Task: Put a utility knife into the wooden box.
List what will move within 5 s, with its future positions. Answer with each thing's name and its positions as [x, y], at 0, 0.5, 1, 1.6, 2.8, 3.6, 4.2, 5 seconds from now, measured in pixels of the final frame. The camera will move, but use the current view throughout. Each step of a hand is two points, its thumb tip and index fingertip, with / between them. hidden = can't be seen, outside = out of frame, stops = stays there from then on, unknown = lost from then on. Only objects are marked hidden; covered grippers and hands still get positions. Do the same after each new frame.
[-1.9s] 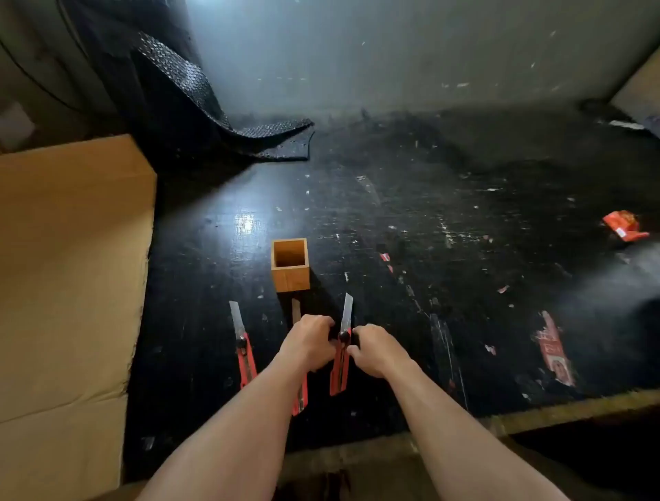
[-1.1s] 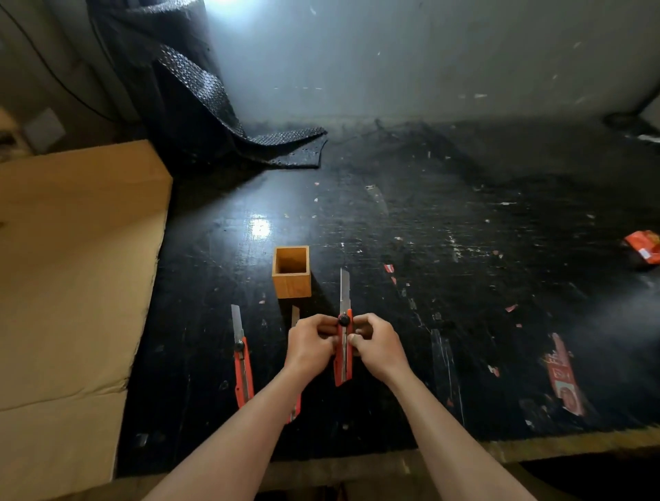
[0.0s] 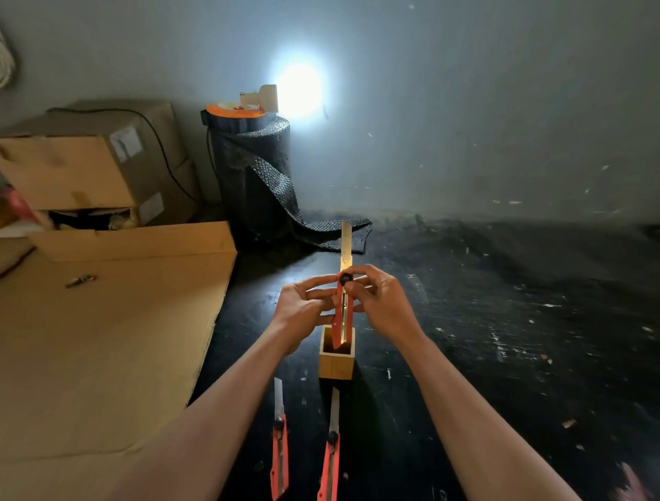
red utility knife: [343, 302] [341, 309] [340, 310] [344, 306] [341, 309] [344, 317] [343, 333] [346, 334]
left hand: [336, 304]/[341, 283] [335, 308]/[339, 287] [332, 308]/[334, 287] [336, 303]/[337, 280] [334, 308]/[334, 284] [343, 354]/[318, 313] [341, 357]/[321, 321] [324, 416]/[320, 398]
right hand: [348, 282]/[345, 272] [346, 307]/[340, 298] [345, 334]/[339, 324] [339, 338]/[343, 316] [342, 341]/[338, 328] [345, 309]/[347, 308] [346, 322]/[344, 321] [342, 409]/[346, 394]

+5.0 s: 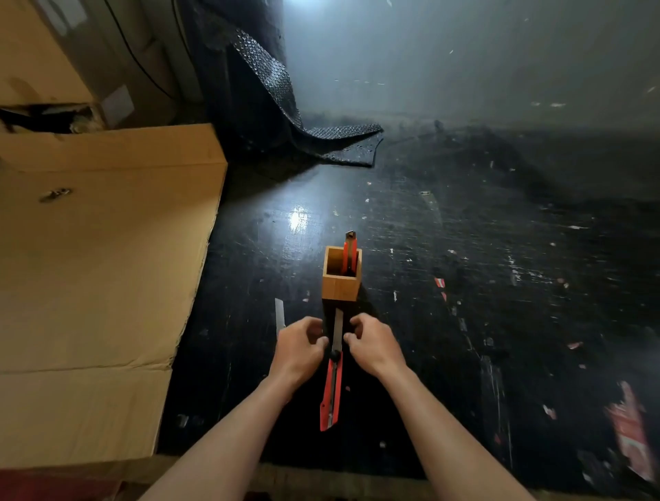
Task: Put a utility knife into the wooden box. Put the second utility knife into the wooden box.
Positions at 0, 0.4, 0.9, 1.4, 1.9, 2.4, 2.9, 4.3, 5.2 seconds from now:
red utility knife: [333, 381] [336, 386] [347, 331] [359, 253] [352, 246] [350, 237] [354, 231] [350, 233] [336, 235]
left hand: [327, 338]/[323, 320] [333, 378]/[336, 360] [342, 329]/[346, 309] [345, 260]/[353, 227] [341, 245]/[347, 208] [337, 232]/[340, 201] [343, 223]/[344, 191] [337, 233]/[339, 201] [334, 274]/[323, 248]
right hand: [346, 332]/[350, 317] [338, 377]/[338, 361] [353, 327]/[354, 310] [370, 223]/[367, 197] [357, 234]/[352, 226] [355, 266]/[349, 256] [350, 269]/[354, 245] [339, 269]/[352, 257] [336, 226]/[340, 225]

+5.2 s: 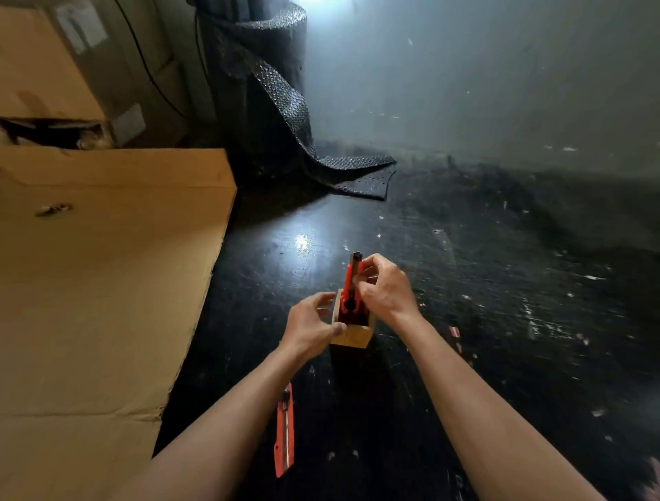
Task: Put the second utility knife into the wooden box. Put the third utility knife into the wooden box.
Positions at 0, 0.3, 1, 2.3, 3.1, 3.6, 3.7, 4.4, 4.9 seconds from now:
red utility knife: [353, 284] [349, 291] [353, 300] stops
red utility knife: [285, 426] [285, 426] [285, 426] [346, 341] [390, 307] [386, 312] [386, 309] [385, 297] [387, 284]
left hand: [348, 325]/[336, 294] [347, 327]/[340, 297] [313, 356]/[304, 329] [338, 358]/[342, 323] [364, 335]/[381, 289] [361, 334]/[379, 284] [364, 330]/[378, 281] [373, 304]/[375, 265] [375, 292]/[375, 253]
right hand: [353, 274]/[357, 272] [349, 282]/[354, 281] [328, 330]/[328, 321] [354, 359]/[355, 335] [402, 283]/[396, 267] [395, 323]/[386, 310] [397, 329]/[387, 316] [391, 345]/[381, 318] [388, 333]/[391, 312]

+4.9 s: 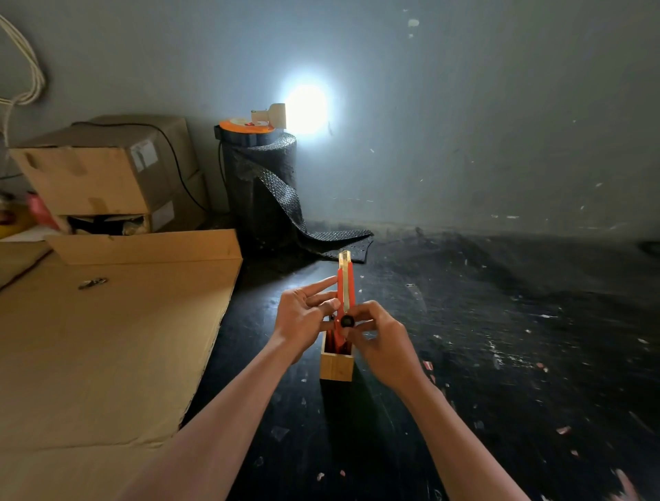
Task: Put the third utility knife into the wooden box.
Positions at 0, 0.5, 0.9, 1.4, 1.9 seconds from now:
red utility knife: [345, 297] [348, 292] [344, 294] [346, 308] [346, 318]
left hand: [338, 304]/[337, 278] [341, 300]/[338, 275] [336, 302]/[334, 277] [339, 314]/[338, 292] [335, 350]/[320, 328]
right hand: [348, 330]/[349, 316] [344, 323]/[350, 308] [344, 326]/[347, 314] [346, 300]/[350, 288] [348, 313]/[350, 312]

